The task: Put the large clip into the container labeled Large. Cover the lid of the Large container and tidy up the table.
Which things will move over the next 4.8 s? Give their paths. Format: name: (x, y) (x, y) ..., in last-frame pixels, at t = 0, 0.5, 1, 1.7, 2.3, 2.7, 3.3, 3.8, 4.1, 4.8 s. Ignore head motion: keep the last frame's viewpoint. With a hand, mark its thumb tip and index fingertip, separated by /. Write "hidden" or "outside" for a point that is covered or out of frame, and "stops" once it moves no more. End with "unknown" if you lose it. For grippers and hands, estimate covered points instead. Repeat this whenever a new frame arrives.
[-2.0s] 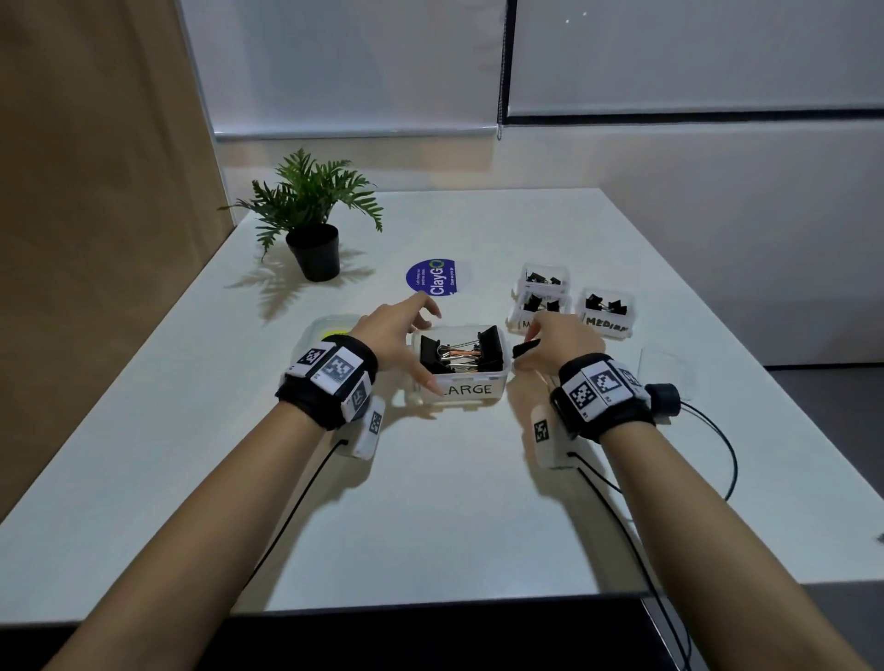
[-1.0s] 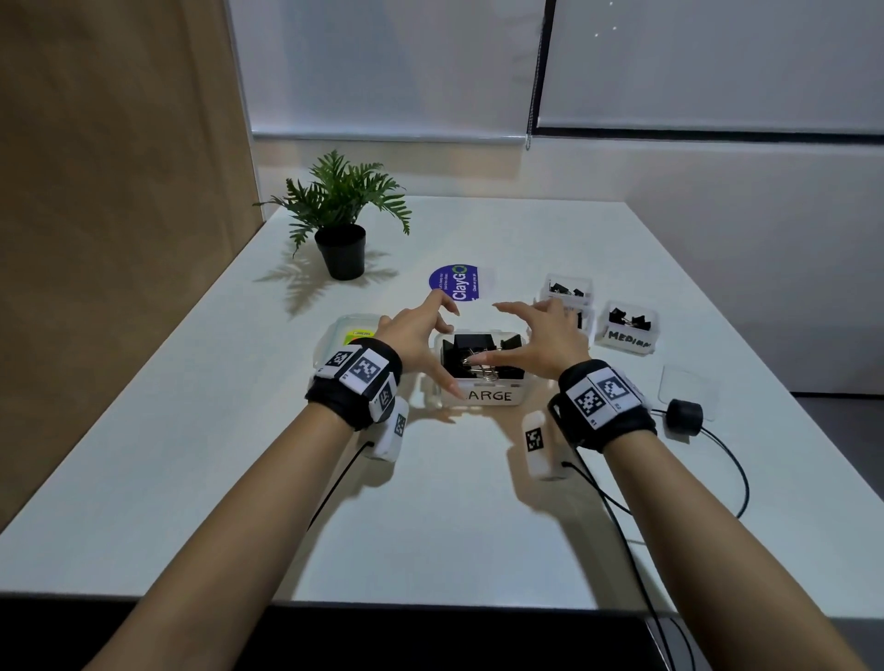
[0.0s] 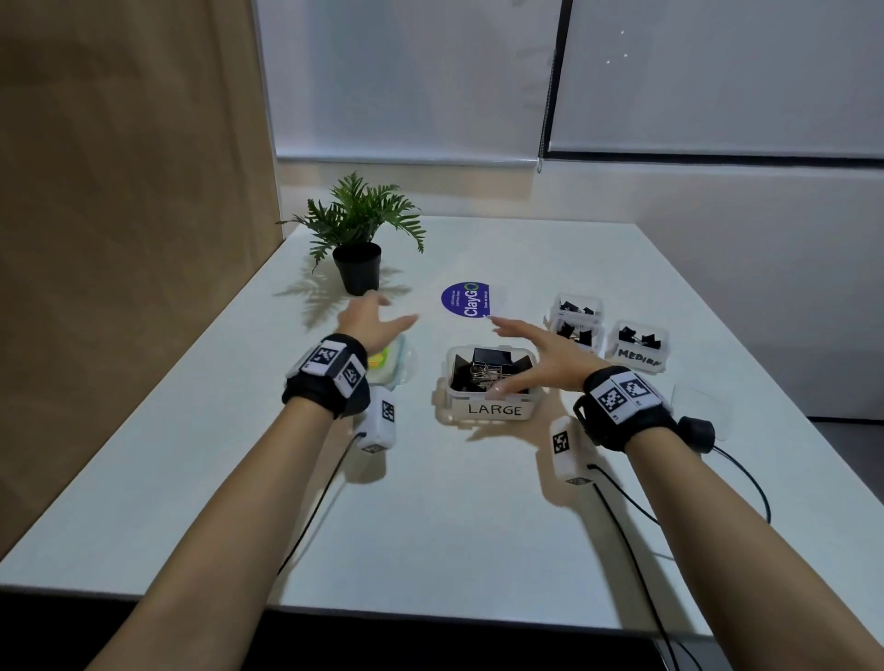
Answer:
clear lid with yellow sticker: (380, 358) (386, 344) (389, 313) (497, 354) (492, 364) (490, 365) (489, 364) (491, 371) (491, 369) (489, 363)
left hand: (417, 315)/(388, 305) (395, 376)/(337, 348) (375, 306)/(361, 300) (470, 342)/(444, 342) (465, 353)/(439, 360) (480, 371)/(446, 360) (494, 375)/(470, 316) (510, 402)/(475, 362) (508, 405)/(473, 372) (494, 410)/(471, 359)
right hand: (491, 390)/(492, 322) (488, 402)/(484, 342) (488, 401)/(484, 343) (520, 333)/(536, 337) (510, 347)/(537, 345) (501, 349)/(520, 371) (502, 346)/(514, 365) (517, 356)/(520, 355) (518, 355)/(515, 362) (511, 351)/(511, 363)

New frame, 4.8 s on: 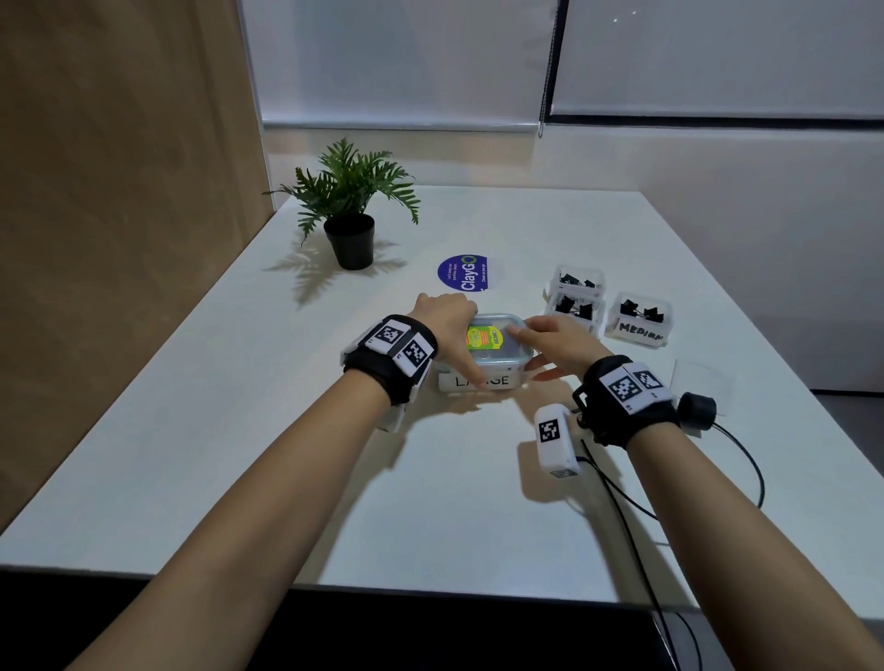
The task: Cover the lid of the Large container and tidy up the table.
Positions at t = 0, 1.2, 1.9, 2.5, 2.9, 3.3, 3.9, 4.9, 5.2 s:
left hand: (490, 386)/(467, 334) (480, 383)/(464, 334) (472, 378)/(451, 286) (462, 357)/(454, 312) (465, 375)/(459, 307) (463, 367)/(461, 310) (458, 387)/(458, 303) (455, 341)/(435, 296) (458, 346)/(433, 318)
right hand: (508, 325)/(508, 338) (491, 378)/(485, 325) (490, 386)/(480, 291) (493, 362)/(489, 309) (493, 368)/(483, 310) (483, 370)/(480, 311) (489, 375)/(480, 312) (499, 355)/(489, 307) (506, 312)/(522, 339)

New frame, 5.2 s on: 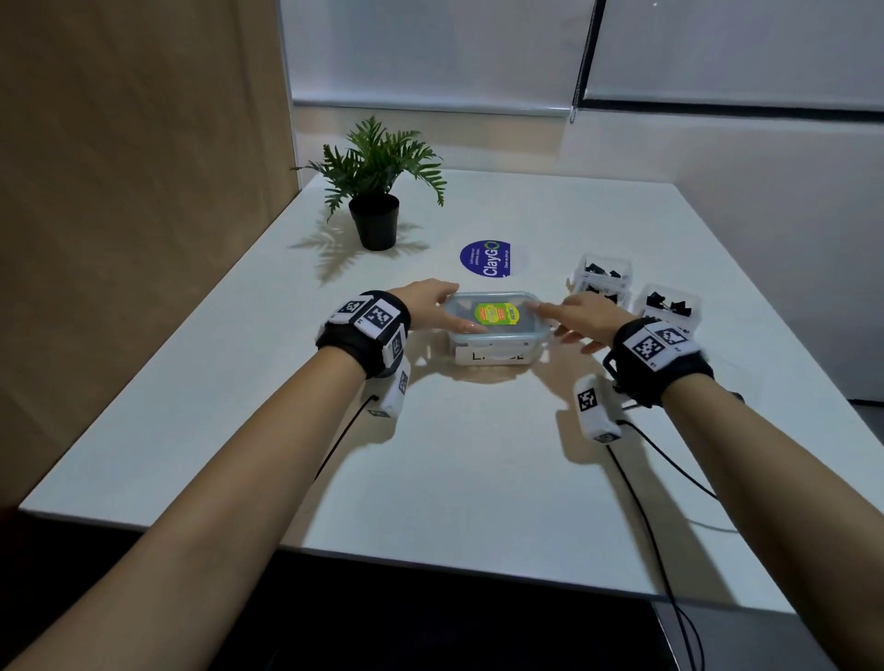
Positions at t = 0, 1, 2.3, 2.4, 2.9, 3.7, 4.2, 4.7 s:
clear lid with yellow sticker: (496, 314) (486, 311) (481, 318) (474, 323) (479, 324) (493, 332) stops
left hand: (480, 329)/(455, 300) (465, 297)/(433, 307) (490, 285)/(470, 317) (492, 287)/(462, 320) (483, 261)/(467, 316) (478, 312)/(446, 324) (476, 311)/(454, 334) (474, 308)/(454, 327)
right hand: (529, 297)/(544, 326) (474, 291)/(507, 308) (500, 280)/(517, 319) (517, 284)/(522, 329) (504, 322)/(527, 340) (510, 320)/(525, 342) (503, 320)/(514, 336) (504, 316)/(511, 337)

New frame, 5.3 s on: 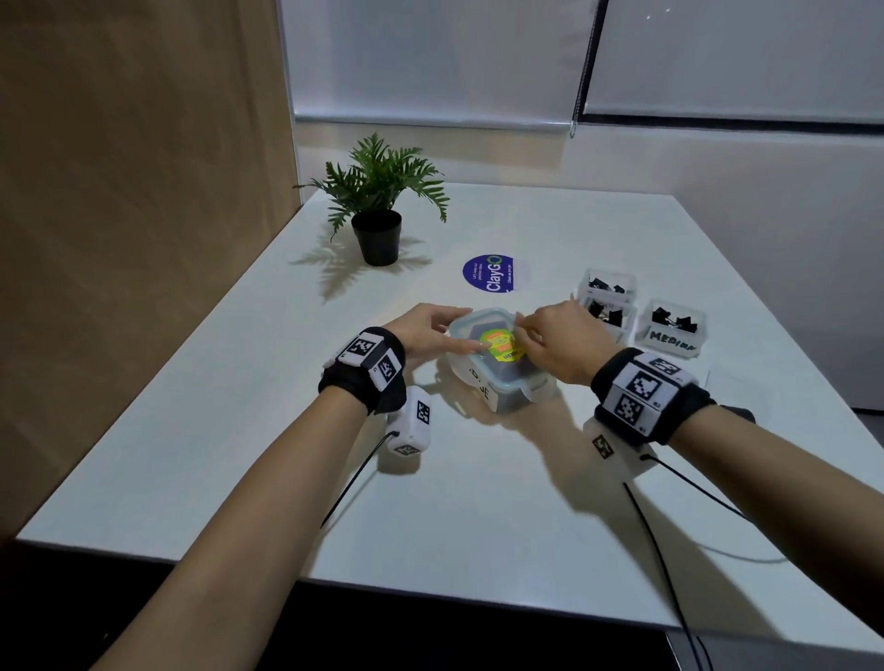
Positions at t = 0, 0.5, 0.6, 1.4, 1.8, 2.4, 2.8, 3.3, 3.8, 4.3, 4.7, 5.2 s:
large black binder clip: hidden hidden hidden hidden hidden hidden hidden (498, 340) (495, 347) (492, 347) (498, 325) (492, 358)
clear container labeled LARGE: (495, 379) (497, 380) (496, 378) (497, 374) (496, 374) (495, 371) (488, 360) (493, 370) stops
clear lid with yellow sticker: (501, 346) (503, 351) (503, 348) (499, 335) (500, 337) (500, 339) (494, 324) (562, 315) (522, 317) stops
left hand: (483, 349)/(473, 319) (474, 376)/(472, 290) (475, 377)/(481, 297) (486, 382)/(477, 334) (483, 383)/(467, 336) (479, 347)/(455, 325) (481, 366)/(443, 286) (471, 329)/(455, 328) (466, 344)/(440, 346) (466, 342)/(442, 350) (464, 342)/(441, 353) (464, 324)/(439, 338)
right hand: (513, 324)/(539, 349) (485, 390)/(498, 340) (491, 390)/(493, 330) (494, 390)/(490, 303) (503, 389)/(494, 310) (525, 352)/(542, 294) (534, 337)/(522, 316) (583, 303)/(611, 281) (506, 368)/(488, 346) (495, 341)/(485, 333) (519, 295)/(512, 289) (510, 333)/(498, 323)

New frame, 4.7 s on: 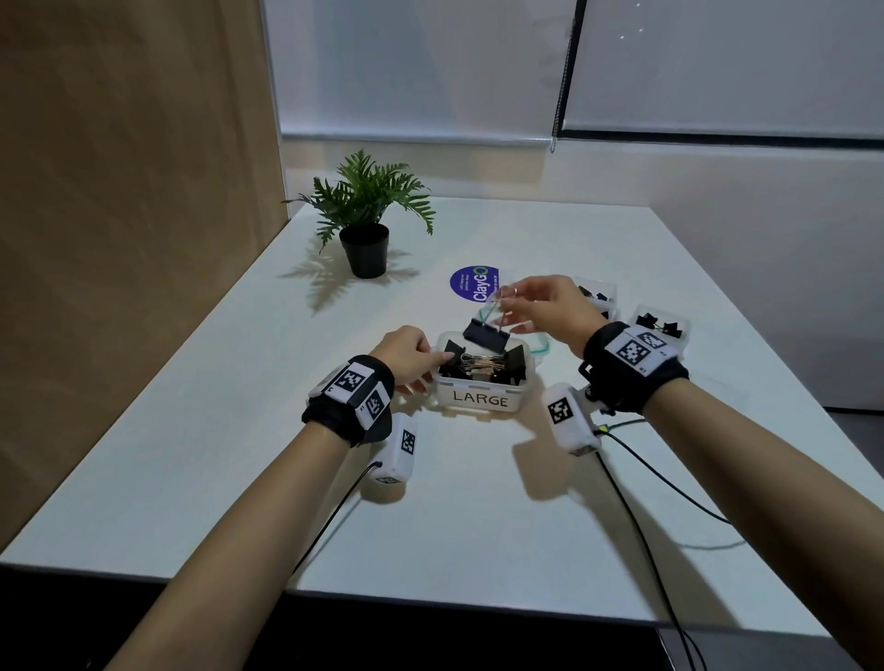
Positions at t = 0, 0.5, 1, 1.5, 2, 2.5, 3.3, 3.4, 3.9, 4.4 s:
large black binder clip: (485, 333) (480, 365) (482, 365) (483, 350) (470, 357) (473, 361) (476, 356) (474, 356) (467, 355) (466, 354)
clear lid with yellow sticker: (512, 336) (512, 336) (512, 336) (512, 336) (512, 336) (512, 336) (512, 336) (512, 336) (512, 319) (513, 299)
left hand: (453, 351)/(430, 362) (452, 333)/(428, 347) (448, 336)/(435, 341) (456, 384)/(448, 387) (452, 358)/(447, 365) (483, 350)/(465, 355) (481, 353)/(472, 350) (478, 354)/(469, 350) (465, 339)/(459, 346) (425, 298)/(426, 321)
right hand: (505, 304)/(498, 298) (497, 341)/(485, 331) (511, 355)/(496, 348) (506, 337)/(513, 335) (476, 370)/(498, 376) (490, 382)/(506, 322) (513, 317)/(519, 311) (534, 337)/(520, 320) (545, 385)/(525, 353) (519, 278)/(522, 282)

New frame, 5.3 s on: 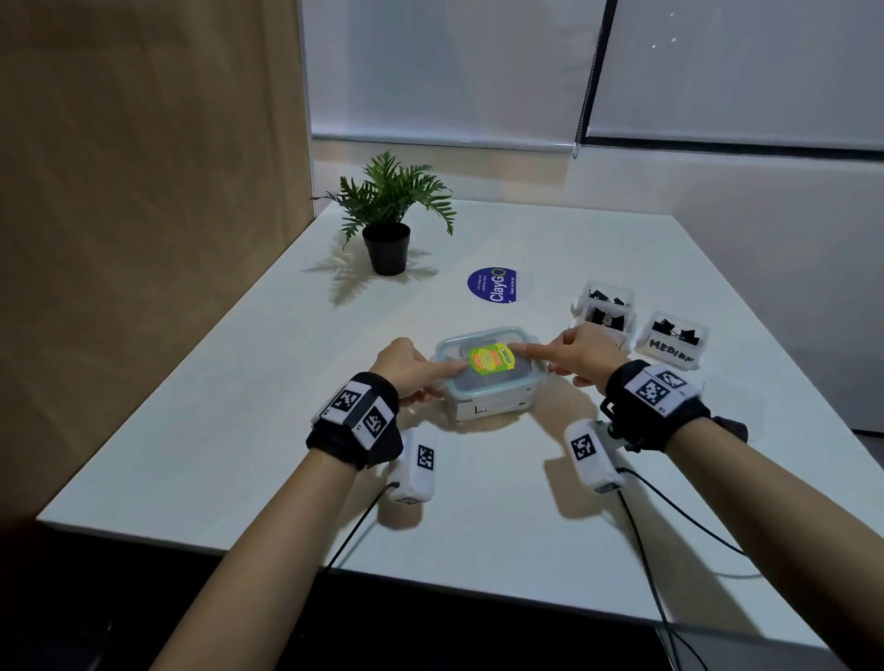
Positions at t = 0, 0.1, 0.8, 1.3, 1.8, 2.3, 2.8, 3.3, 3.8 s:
clear container labeled LARGE: (490, 392) (490, 392) (490, 388) (490, 386) (488, 378) (492, 374) stops
clear lid with yellow sticker: (490, 358) (491, 359) (489, 354) (489, 354) (489, 344) (492, 339) stops
left hand: (469, 362)/(438, 386) (468, 363)/(441, 382) (468, 351)/(439, 376) (464, 346)/(441, 379) (462, 334)/(441, 365) (464, 334)/(445, 362) (461, 322)/(434, 359) (484, 379)/(461, 325) (479, 374)/(462, 332)
right hand: (513, 343)/(555, 360) (512, 344)/(550, 358) (510, 342)/(544, 361) (508, 342)/(546, 370) (510, 336)/(533, 362) (522, 338)/(557, 323) (514, 330)/(541, 291) (502, 383)/(487, 294) (501, 379)/(489, 304)

